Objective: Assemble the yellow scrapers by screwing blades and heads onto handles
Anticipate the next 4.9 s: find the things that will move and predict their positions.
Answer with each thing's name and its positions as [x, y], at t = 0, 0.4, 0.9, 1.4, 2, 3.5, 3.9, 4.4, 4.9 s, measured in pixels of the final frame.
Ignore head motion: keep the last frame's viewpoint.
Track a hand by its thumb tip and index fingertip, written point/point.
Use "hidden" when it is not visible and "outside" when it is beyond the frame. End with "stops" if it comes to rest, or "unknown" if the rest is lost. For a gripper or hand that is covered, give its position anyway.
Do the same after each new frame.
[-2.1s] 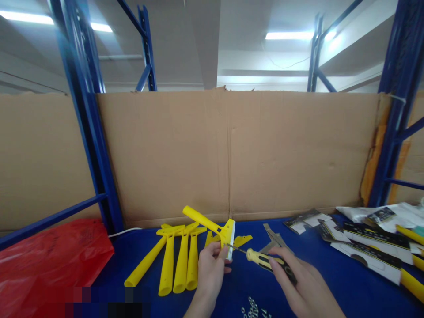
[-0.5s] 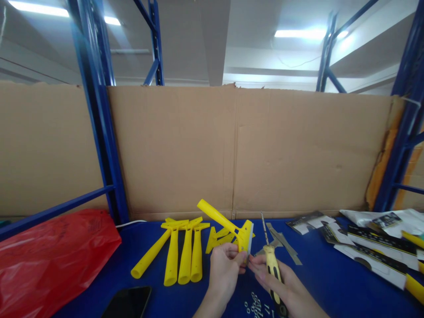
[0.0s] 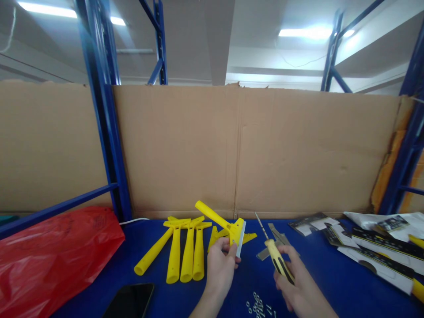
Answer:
yellow scraper handle: [216, 217] [218, 214] [219, 212] [220, 211] [226, 209] [220, 212] [224, 212] [219, 212] [214, 214]
yellow and black screwdriver: [275, 254] [273, 255] [270, 260] [270, 260] [270, 263] [272, 252] [274, 257] [272, 246] [270, 252]
left hand: [237, 243]/[236, 241] [237, 241]/[232, 241] [241, 240]/[233, 242] [236, 244]/[233, 242] [232, 247]/[235, 246] [235, 249]/[235, 250] [234, 248]/[235, 250] [235, 249]/[236, 250] [233, 245]/[231, 247]
right hand: [270, 263]/[271, 253] [272, 257]/[274, 257] [270, 264]/[270, 264] [271, 266]/[267, 262] [283, 253]/[274, 263] [286, 249]/[281, 241] [287, 246]/[279, 241] [286, 248]/[286, 225] [283, 247]/[286, 226]

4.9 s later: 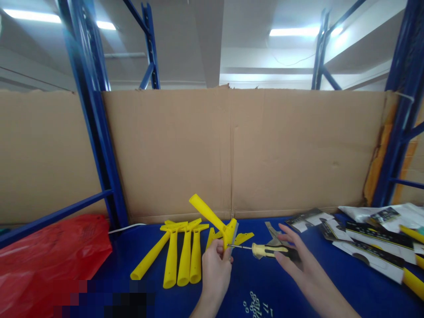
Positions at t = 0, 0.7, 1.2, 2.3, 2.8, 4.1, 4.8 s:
yellow scraper handle: [211, 216] [214, 214] [209, 217] [227, 234] [231, 238] [238, 232] [238, 230]
yellow and black screwdriver: [266, 251] [269, 241] [267, 258] [274, 249] [279, 254] [271, 249] [273, 248]
metal scraper blade: [235, 237] [239, 239] [235, 238] [261, 265] [274, 283] stops
yellow scraper head plate: [230, 233] [234, 235] [230, 234] [249, 246] [253, 254] [253, 245] [260, 257]
left hand: [230, 246]/[229, 247] [235, 248]/[234, 249] [231, 246]/[231, 245] [256, 257]/[255, 260] [254, 260]/[252, 261] [264, 261]/[263, 256] [256, 255]/[259, 253]
right hand: [278, 245]/[280, 224] [282, 242]/[283, 220] [270, 257]/[265, 250] [260, 251]/[262, 258] [270, 261]/[275, 266] [255, 248]/[261, 256] [261, 245]/[263, 253]

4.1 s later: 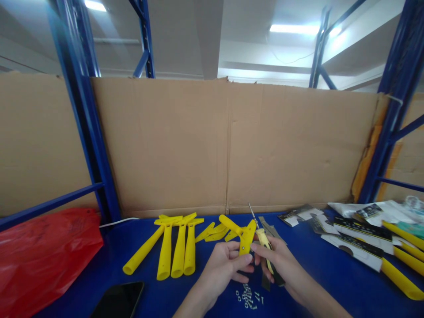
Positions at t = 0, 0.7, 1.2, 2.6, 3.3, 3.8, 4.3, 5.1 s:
yellow scraper handle: [233, 226] [233, 224] [235, 220] [258, 233] [243, 240] [224, 256] [225, 266] [227, 272]
yellow and black screwdriver: [264, 242] [267, 240] [266, 242] [300, 235] [279, 243] [286, 235] [296, 237] [317, 240]
metal scraper blade: [266, 277] [266, 277] [266, 277] [266, 277] [266, 277] [266, 277] [266, 277] [269, 261]
yellow scraper head plate: [247, 238] [254, 250] [250, 257] stops
left hand: [257, 253]/[256, 249] [249, 248]/[253, 246] [228, 234]/[229, 229] [225, 235]/[224, 236] [233, 229]/[226, 225] [224, 235]/[217, 227] [228, 234]/[221, 230] [230, 228]/[228, 235]
right hand: [249, 242]/[254, 249] [254, 239]/[257, 246] [253, 244]/[252, 246] [277, 226]/[286, 234] [253, 249]/[258, 246] [286, 237]/[287, 231] [274, 243]/[272, 243] [271, 256]/[271, 260]

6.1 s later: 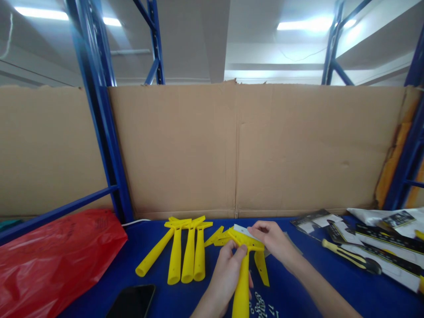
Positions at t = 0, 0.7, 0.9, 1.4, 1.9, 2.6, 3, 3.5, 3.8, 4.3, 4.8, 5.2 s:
yellow scraper handle: [242, 281] [248, 286] [250, 287] [250, 282] [254, 282] [255, 277] [263, 274] [268, 270] [267, 271] [272, 260] stops
metal scraper blade: [246, 233] [243, 237] [243, 238] [237, 232] [239, 234] [232, 228] [239, 222] [244, 218] [243, 219] [257, 213] stops
left hand: [247, 242]/[246, 244] [252, 242]/[252, 247] [242, 235]/[245, 247] [230, 232]/[231, 238] [231, 233]/[234, 239] [225, 230]/[226, 235] [227, 224]/[229, 235] [224, 235]/[223, 223] [224, 244]/[232, 222] [245, 254]/[252, 250] [269, 289]/[257, 274] [257, 278]/[257, 278]
right hand: [248, 226]/[253, 236] [244, 232]/[248, 241] [243, 232]/[246, 241] [248, 229]/[249, 239] [250, 231]/[251, 240] [237, 250]/[239, 253] [241, 243]/[243, 246] [247, 238]/[248, 242] [245, 241]/[244, 243] [256, 230]/[255, 232] stops

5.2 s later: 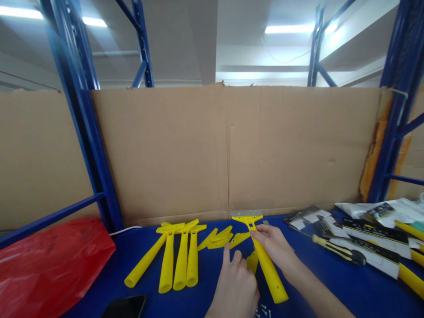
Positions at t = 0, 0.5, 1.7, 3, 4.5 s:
yellow scraper handle: [264, 259] [264, 258] [260, 273] stops
metal scraper blade: [247, 214] [246, 212] [236, 222] stops
yellow scraper head plate: [252, 262] [221, 234] [233, 229] [236, 224] [235, 226]
left hand: [251, 279]/[251, 278] [215, 244]/[220, 246] [219, 229]/[220, 228] [223, 235]/[226, 235] [233, 241]/[234, 247]
right hand: [249, 230]/[248, 233] [248, 229]/[245, 231] [240, 249]/[241, 253] [240, 243]/[237, 243] [242, 245]/[237, 246]

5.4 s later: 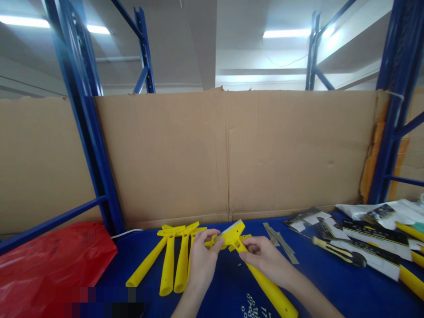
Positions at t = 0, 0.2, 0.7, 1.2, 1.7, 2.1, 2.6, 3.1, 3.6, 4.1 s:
left hand: [222, 236]/[219, 233] [225, 237]/[218, 233] [226, 238]/[219, 235] [225, 237]/[222, 228] [224, 233]/[219, 226] [226, 234]/[220, 229] [225, 236]/[219, 225] [230, 242]/[222, 227] [229, 248]/[226, 229] [226, 244]/[224, 226]

